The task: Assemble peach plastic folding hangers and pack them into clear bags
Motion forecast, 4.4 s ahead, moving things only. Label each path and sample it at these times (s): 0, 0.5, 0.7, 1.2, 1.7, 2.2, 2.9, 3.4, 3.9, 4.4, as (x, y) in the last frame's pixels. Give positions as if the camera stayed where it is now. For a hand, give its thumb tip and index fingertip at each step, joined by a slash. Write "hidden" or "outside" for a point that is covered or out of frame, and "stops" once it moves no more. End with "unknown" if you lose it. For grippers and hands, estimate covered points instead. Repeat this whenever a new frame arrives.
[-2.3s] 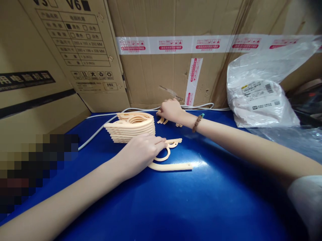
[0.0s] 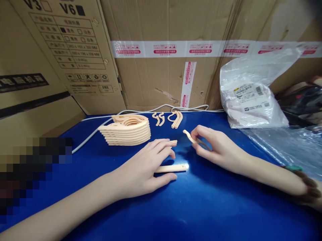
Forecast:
peach folding hanger: (162, 161) (162, 159) (163, 156) (162, 154) (162, 154) stops
small peach hanger clip: (189, 137) (185, 144) (185, 144) (185, 150) (188, 156) (187, 159) (185, 158) (185, 157) (186, 159) (189, 163)
left hand: (174, 175)/(175, 163) (174, 170)/(174, 167) (174, 166)/(175, 164) (174, 163)/(172, 163) (175, 166)/(175, 163) (175, 168)/(180, 165) (176, 166)/(180, 163) (175, 167)/(180, 163) stops
right hand: (194, 144)/(195, 145) (190, 144)/(193, 151) (191, 146)/(189, 153) (189, 152)/(185, 157) (185, 162)/(185, 167) (188, 164)/(180, 161) (185, 160)/(188, 170) (185, 161)/(186, 168) (187, 164)/(185, 160) (188, 165)/(184, 160)

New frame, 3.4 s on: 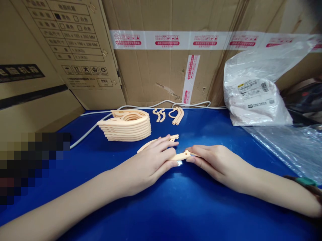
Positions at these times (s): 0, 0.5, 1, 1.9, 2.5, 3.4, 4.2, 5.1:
peach folding hanger: (164, 151) (164, 151) (164, 152) (167, 154) (163, 162) (164, 159) (162, 164) (163, 161)
small peach hanger clip: (190, 153) (190, 155) (193, 160) (198, 164) (208, 184) (204, 168) (176, 161) (168, 171)
left hand: (178, 163)/(182, 160) (178, 164)/(183, 162) (178, 165)/(181, 163) (179, 168)/(181, 167) (167, 159)/(177, 146) (166, 156)/(178, 142) (170, 156)/(178, 143) (163, 148)/(176, 140)
right hand: (188, 157)/(189, 165) (191, 161)/(187, 157) (191, 161)/(187, 156) (193, 164)/(192, 162) (200, 217)/(194, 178) (191, 186)/(190, 155) (194, 205)/(177, 183) (197, 207)/(179, 200)

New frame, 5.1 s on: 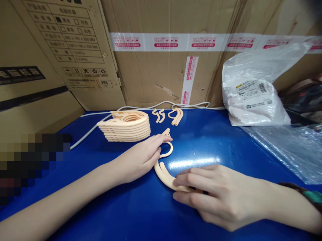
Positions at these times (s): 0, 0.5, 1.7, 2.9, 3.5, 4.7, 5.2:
peach folding hanger: (161, 161) (162, 160) (179, 159) (179, 151) (180, 150) (124, 115) (124, 114)
small peach hanger clip: (166, 171) hidden (167, 151) (167, 157) (166, 157) hidden hidden
left hand: (161, 148)/(174, 140) (156, 153)/(175, 143) (164, 159)/(176, 144) (175, 171)/(178, 134) (170, 161)/(177, 135) (117, 123)/(122, 106) (117, 122)/(123, 104)
right hand: (194, 205)/(176, 199) (192, 188)/(175, 188) (184, 172)/(178, 152) (191, 143)/(192, 152) (191, 145)/(188, 152) (188, 164)/(181, 150) (189, 164)/(182, 150)

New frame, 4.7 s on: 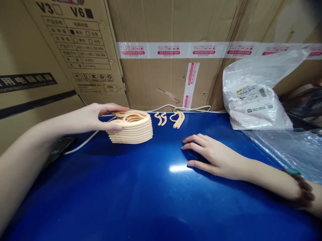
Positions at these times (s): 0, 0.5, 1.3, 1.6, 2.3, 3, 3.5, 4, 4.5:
left hand: (123, 126)/(127, 110) (124, 125)/(129, 108) (106, 102)/(115, 91) (116, 112)/(117, 106) (119, 115)/(121, 111) (123, 100)/(131, 97) (169, 158)/(178, 148) (169, 157)/(176, 148) (167, 157)/(174, 149)
right hand: (189, 165)/(182, 152) (189, 165)/(183, 152) (189, 165)/(182, 152) (189, 165)/(182, 152) (189, 165)/(182, 152) (190, 162)/(182, 152) (192, 157)/(183, 151) (188, 145)/(182, 137) (176, 131)/(174, 122)

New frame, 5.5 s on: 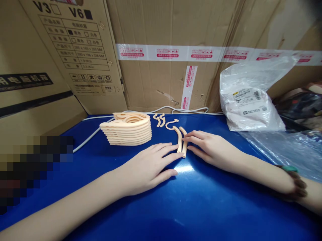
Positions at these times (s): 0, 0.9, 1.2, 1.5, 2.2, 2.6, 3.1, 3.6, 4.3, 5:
peach hanger arm: (179, 139) (176, 169) (176, 169) (174, 168) (172, 170) (170, 168) (167, 170) (172, 173) (165, 172) (167, 156)
peach hanger arm: (185, 141) (182, 163) (181, 164) (180, 164) (180, 166) (176, 162) (175, 165) (178, 169) stops
peach hanger hook: (171, 125) (171, 125) (171, 125) (175, 130) (186, 144) (187, 143) (185, 125) (184, 126) (184, 129) (186, 129)
small peach hanger clip: (158, 120) (158, 120) (158, 120) (157, 119) (163, 135) stops
small peach hanger clip: (163, 120) (163, 120) (163, 120) (162, 121) (171, 132) stops
left hand: (177, 172)/(185, 156) (179, 169)/(179, 159) (182, 180)/(189, 159) (182, 182)/(187, 164) (181, 181)/(187, 164) (178, 174)/(180, 165) (175, 152)/(168, 154) (180, 157)/(169, 163) (171, 152)/(165, 146) (171, 154)/(165, 158)
right hand: (189, 147)/(182, 143) (191, 167)/(179, 164) (184, 133)/(178, 132) (159, 124)/(154, 119) (177, 136)/(171, 136) (189, 137)/(187, 139) (183, 136)/(184, 138) (180, 137)/(182, 140) (183, 133)/(186, 138) (184, 132)/(184, 136)

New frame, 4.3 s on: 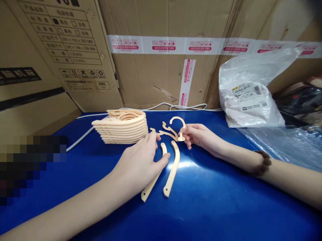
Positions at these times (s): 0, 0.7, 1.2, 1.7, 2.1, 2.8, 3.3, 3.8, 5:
peach hanger arm: (156, 174) (160, 156) (161, 148) (161, 147) (163, 148) (152, 145) (150, 147) (150, 149) (151, 151)
peach hanger hook: (180, 126) (181, 126) (182, 126) (182, 125) (179, 127) (177, 128) (178, 130) (177, 132) (175, 137)
left hand: (165, 151)/(159, 145) (166, 153)/(160, 157) (164, 148)/(163, 146) (163, 148)/(159, 153) (164, 150)/(161, 155) (167, 149)/(168, 152) (166, 152)/(164, 155) (168, 154)/(159, 157) (168, 157)/(160, 160)
right hand: (179, 130)/(182, 136) (180, 130)/(179, 134) (180, 133)/(181, 131) (179, 132)/(178, 132) (179, 135)/(175, 119) (178, 136)/(173, 122) (177, 137)/(173, 124) (176, 138)/(171, 125) (176, 143)/(167, 129)

